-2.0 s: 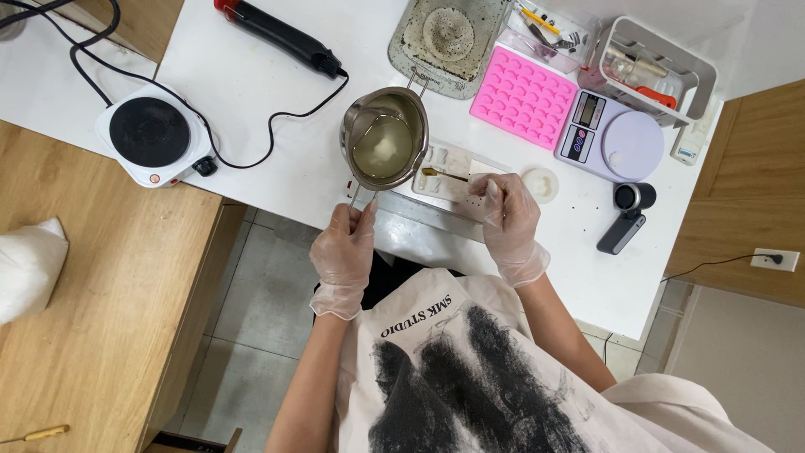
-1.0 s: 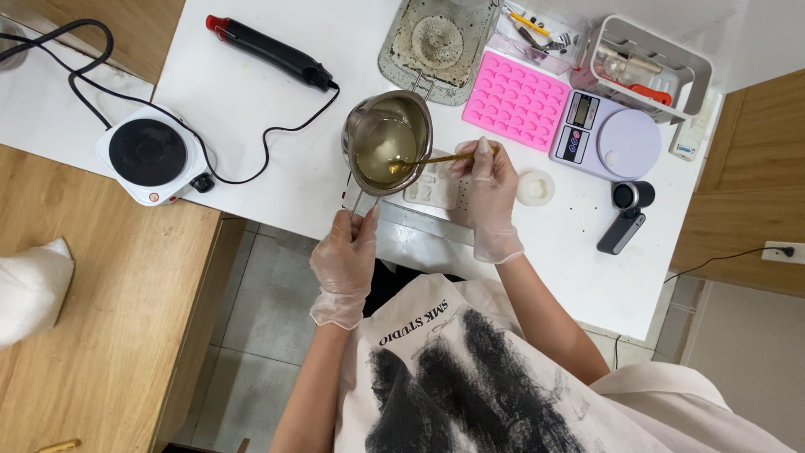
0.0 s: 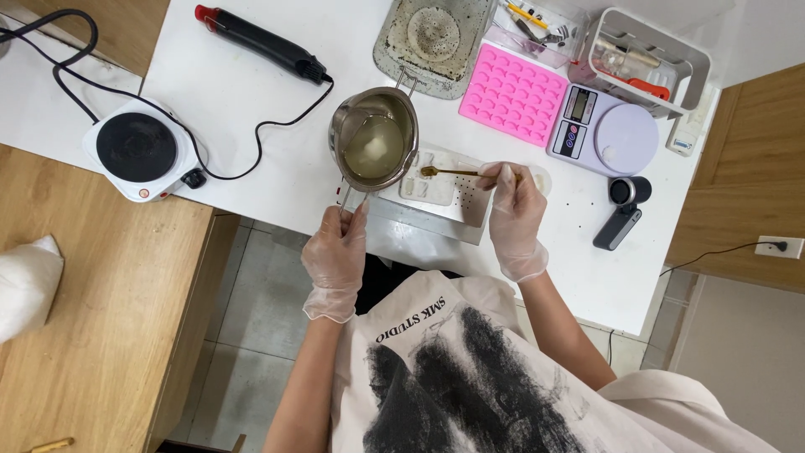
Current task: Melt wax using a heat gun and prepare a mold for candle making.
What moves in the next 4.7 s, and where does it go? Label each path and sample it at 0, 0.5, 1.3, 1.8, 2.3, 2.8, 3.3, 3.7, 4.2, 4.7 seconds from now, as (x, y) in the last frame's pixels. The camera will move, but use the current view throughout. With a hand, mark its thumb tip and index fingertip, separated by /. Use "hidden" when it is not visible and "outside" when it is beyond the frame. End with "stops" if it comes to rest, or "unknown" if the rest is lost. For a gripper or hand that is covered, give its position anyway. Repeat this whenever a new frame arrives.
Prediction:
long gold spoon: (470, 174) (446, 164) (464, 165) (474, 171) (462, 176) (464, 175) (454, 178) (466, 171) (443, 162) (460, 165)
right hand: (502, 169)/(489, 175) (483, 163)/(472, 165) (509, 152)/(485, 160) (516, 163)/(497, 170) (491, 174)/(482, 175) (488, 177)/(484, 178) (477, 180)/(473, 181) (494, 173)/(489, 178) (477, 154)/(463, 159) (505, 151)/(484, 161)

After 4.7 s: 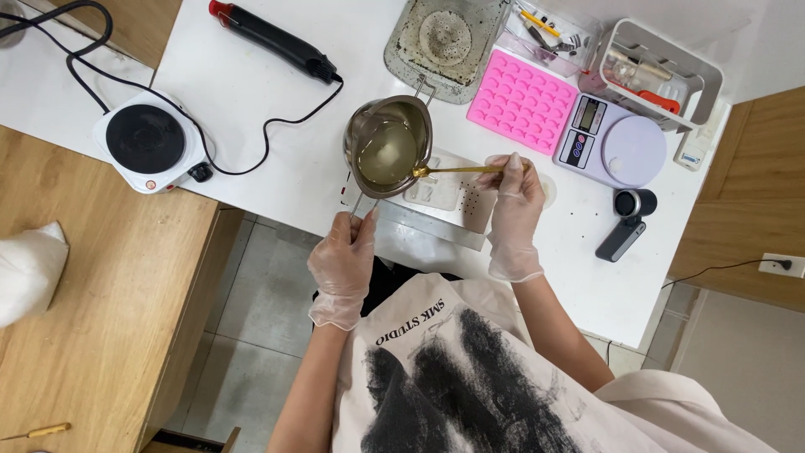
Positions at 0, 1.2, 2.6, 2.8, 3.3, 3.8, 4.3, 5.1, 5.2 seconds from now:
steel melting pot: (387, 146) (386, 140) (364, 141) (364, 141) (377, 142) (372, 145) (373, 144) (379, 144) (379, 146)
long gold spoon: (469, 170) (446, 155) (454, 167) (449, 168) (435, 156) (467, 153) (466, 160) (443, 156) (437, 155)
left hand: (375, 214)/(358, 234) (374, 210)/(357, 230) (358, 211)/(343, 232) (359, 211)/(343, 232) (365, 213)/(348, 231) (361, 212)/(348, 230) (365, 213)/(350, 232) stops
right hand: (516, 159)/(494, 168) (478, 146)/(463, 152) (485, 171)/(481, 173) (476, 177)/(473, 179) (475, 143)/(458, 152) (512, 141)/(491, 149) (493, 158)/(484, 161) (474, 151)/(463, 154) (473, 146)/(457, 152)

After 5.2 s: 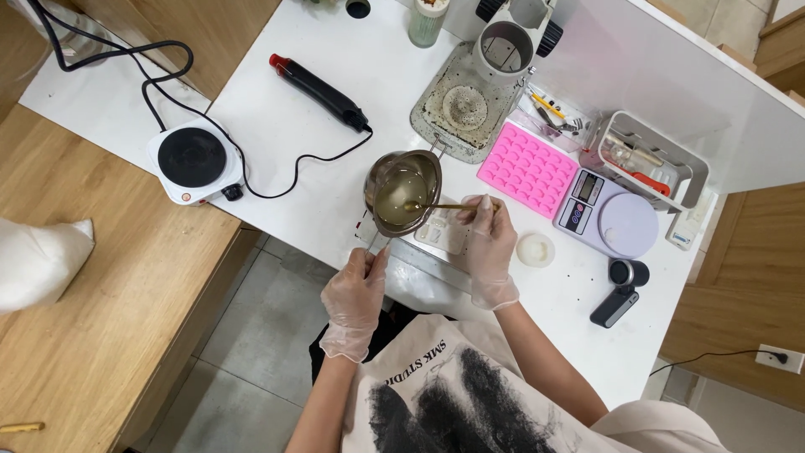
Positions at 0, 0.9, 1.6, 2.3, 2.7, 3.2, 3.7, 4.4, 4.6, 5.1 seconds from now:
long gold spoon: (452, 206) (475, 212) (472, 210) (472, 212) (477, 211) (460, 204) (488, 209) (466, 218) (482, 212) (458, 210)
right hand: (483, 202)/(469, 206) (504, 210)/(493, 214) (495, 213)/(490, 216) (502, 212)/(496, 216) (504, 212)/(498, 217) (490, 199)/(478, 203) (528, 203)/(511, 209) (488, 223)/(488, 225) (519, 215)/(508, 217) (488, 204)/(474, 209)

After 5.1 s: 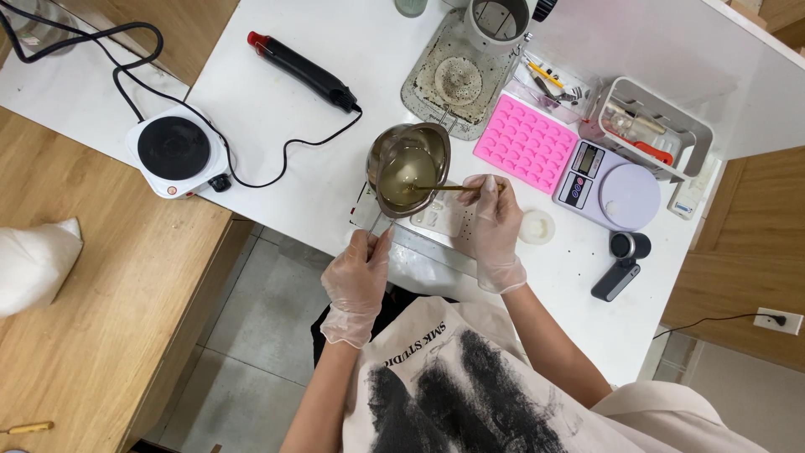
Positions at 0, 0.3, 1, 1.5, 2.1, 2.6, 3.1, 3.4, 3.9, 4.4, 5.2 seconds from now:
long gold spoon: (455, 187) (469, 187) (484, 195) (461, 186) (490, 189) (480, 194) (478, 190) (476, 195) (477, 195) (486, 188) (467, 185)
right hand: (487, 181)/(472, 186) (509, 178)/(488, 184) (511, 199)/(505, 205) (494, 182)/(480, 186) (532, 183)/(511, 188) (505, 194)/(499, 197) (503, 194)/(497, 197) (496, 199)/(493, 200) (495, 198)/(493, 200) (513, 189)/(507, 194) (502, 178)/(487, 184)

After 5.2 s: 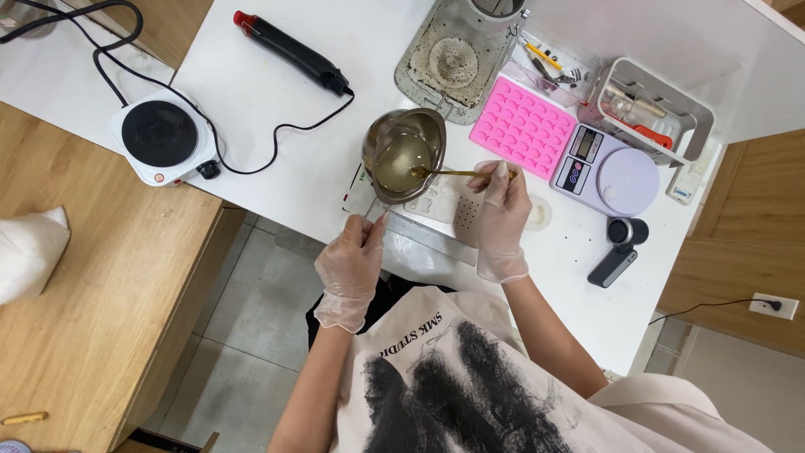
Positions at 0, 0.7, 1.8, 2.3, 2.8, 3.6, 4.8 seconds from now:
long gold spoon: (464, 174) (490, 180) (454, 188) (486, 206) (472, 220) (449, 189) (466, 227)
right hand: (500, 167)/(485, 173) (530, 177)/(514, 182) (492, 177)/(475, 185) (530, 204)/(507, 207) (501, 230)/(494, 233) (490, 187)/(471, 192) (491, 238)/(488, 240)

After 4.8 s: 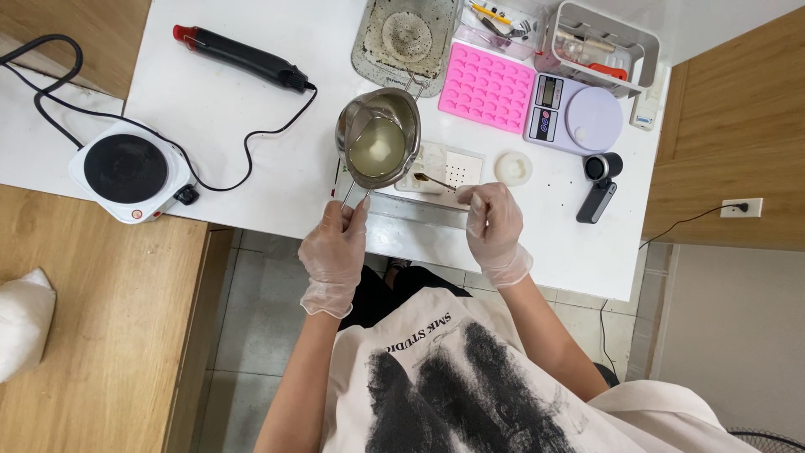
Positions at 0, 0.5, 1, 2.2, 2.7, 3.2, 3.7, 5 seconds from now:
steel melting pot: (379, 137) (374, 135) (290, 143) (71, 197) stops
long gold spoon: (450, 187) (457, 152) (404, 97) (52, 159) (65, 178) (117, 164) (132, 164) (138, 160)
left hand: (366, 204)/(348, 222) (365, 204)/(348, 223) (309, 212)/(311, 233) (115, 247)/(136, 256) (129, 238)/(149, 255) (120, 234)/(143, 259) stops
right hand: (476, 191)/(473, 195) (506, 142)/(482, 147) (456, 66)/(432, 80) (70, 151)/(53, 146) (87, 165)/(88, 161) (134, 165)/(139, 157) (166, 165)/(148, 160) (169, 161)/(155, 157)

